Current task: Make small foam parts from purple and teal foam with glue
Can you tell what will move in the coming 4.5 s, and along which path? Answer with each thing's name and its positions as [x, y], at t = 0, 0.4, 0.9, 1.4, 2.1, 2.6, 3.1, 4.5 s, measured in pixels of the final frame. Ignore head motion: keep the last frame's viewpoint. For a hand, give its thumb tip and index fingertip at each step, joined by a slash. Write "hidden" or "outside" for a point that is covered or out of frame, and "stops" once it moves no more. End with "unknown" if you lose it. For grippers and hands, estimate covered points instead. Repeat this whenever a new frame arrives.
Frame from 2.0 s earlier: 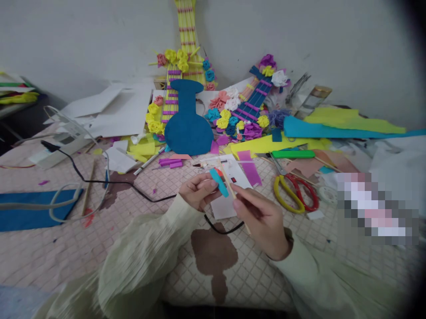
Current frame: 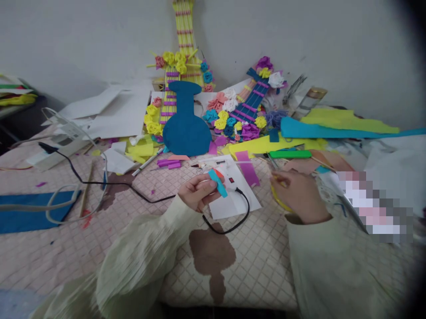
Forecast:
small teal foam piece: [218, 183] [225, 191] [224, 190] [225, 187] [227, 189] stops
thin wooden stick: [272, 169] [252, 161] stops
left hand: [218, 183]/[215, 178] [226, 192]/[221, 184] [226, 190]/[220, 185] [224, 188]/[223, 185] [228, 192]/[224, 187] [227, 194]/[223, 186] [227, 193]/[224, 187] [222, 186]/[219, 185]
right hand: [273, 177]/[271, 173] [246, 193]/[238, 185] [232, 215]/[222, 186] [230, 218]/[225, 182] [242, 196]/[238, 201] [235, 199]/[237, 203] [235, 202]/[236, 208] [236, 202]/[235, 205]

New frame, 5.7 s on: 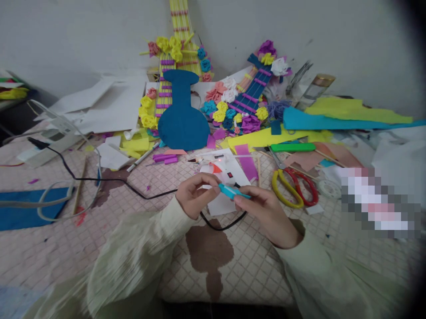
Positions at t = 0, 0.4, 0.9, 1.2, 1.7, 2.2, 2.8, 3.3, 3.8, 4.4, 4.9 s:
small teal foam piece: [231, 192] [230, 190] [227, 191] [227, 190] [227, 187] [223, 156] [229, 182] [223, 179] [221, 178] [224, 180] [226, 180]
left hand: [221, 190]/[218, 190] [222, 190]/[217, 185] [223, 191]/[218, 197] [225, 192]/[222, 198] [223, 188]/[224, 191] [220, 160]/[219, 161] [227, 181]/[231, 173] [223, 178]/[227, 169] [221, 176]/[226, 169] [223, 176]/[225, 175] [224, 179]/[226, 181]
right hand: [234, 197]/[236, 204] [232, 198]/[233, 201] [229, 201]/[232, 206] [231, 200]/[235, 209] [237, 196]/[230, 205] [224, 171]/[223, 160] [223, 200]/[228, 170] [224, 202]/[227, 165] [225, 206]/[221, 171] [221, 206]/[223, 168] [223, 207]/[217, 179]

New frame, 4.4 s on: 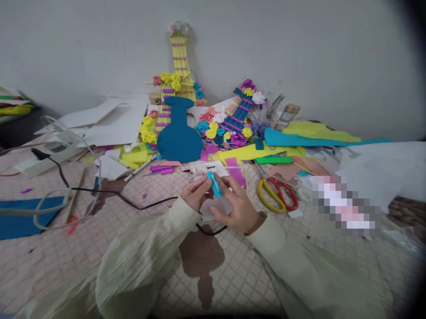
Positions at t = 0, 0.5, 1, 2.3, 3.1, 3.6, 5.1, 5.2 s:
small teal foam piece: [214, 184] [216, 184] [214, 184] [213, 185] [212, 184] [211, 183] [220, 190] [222, 192]
left hand: [213, 180]/[215, 181] [214, 182]/[216, 186] [213, 181]/[216, 182] [214, 181]/[217, 183] [213, 180]/[214, 181] [211, 179]/[213, 181] [228, 197]/[226, 199] [227, 198]/[227, 200]
right hand: [212, 208]/[213, 173] [213, 208]/[208, 183] [212, 207]/[209, 179] [214, 202]/[210, 175] [213, 203]/[213, 174] [215, 203]/[215, 172] [221, 187]/[220, 189] [222, 186]/[221, 189]

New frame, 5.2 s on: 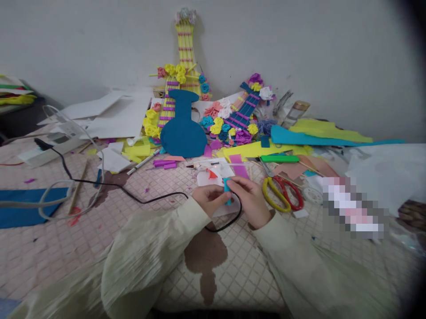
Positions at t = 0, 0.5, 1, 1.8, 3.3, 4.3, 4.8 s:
small teal foam piece: [227, 189] [227, 188] [228, 183] [223, 183] [226, 183] [226, 179] [223, 180]
left hand: [232, 195]/[232, 198] [230, 196]/[232, 197] [227, 190]/[229, 191] [224, 184]/[224, 183] [227, 186]/[225, 185] [224, 180]/[224, 188] [226, 184]/[221, 184]

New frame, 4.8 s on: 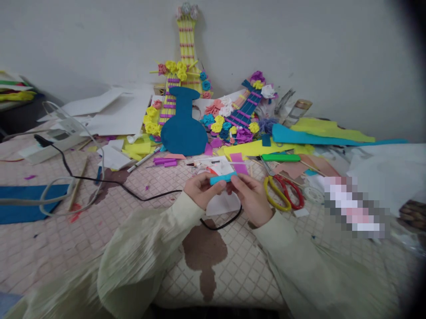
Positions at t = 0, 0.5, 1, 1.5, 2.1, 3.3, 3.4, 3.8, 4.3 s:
small teal foam piece: [224, 178] [225, 176] [226, 176] [226, 177] [227, 178] [232, 177] stops
left hand: [227, 183]/[221, 182] [222, 179]/[222, 185] [222, 179]/[225, 181] [225, 182]/[223, 181] [227, 184]/[225, 182] [223, 183]/[224, 179] [223, 184]/[225, 180] [218, 179]/[223, 180] [221, 178]/[221, 181]

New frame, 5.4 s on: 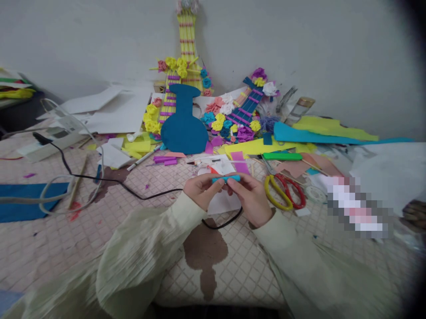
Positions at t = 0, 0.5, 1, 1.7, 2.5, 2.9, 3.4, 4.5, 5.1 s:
right hand: [230, 181]/[227, 177] [231, 179]/[227, 177] [233, 178]/[228, 179] [232, 179]/[231, 174] [228, 185]/[227, 178] [234, 179]/[230, 179] [230, 184]/[229, 177] [236, 177]/[235, 180] [238, 174]/[237, 181]

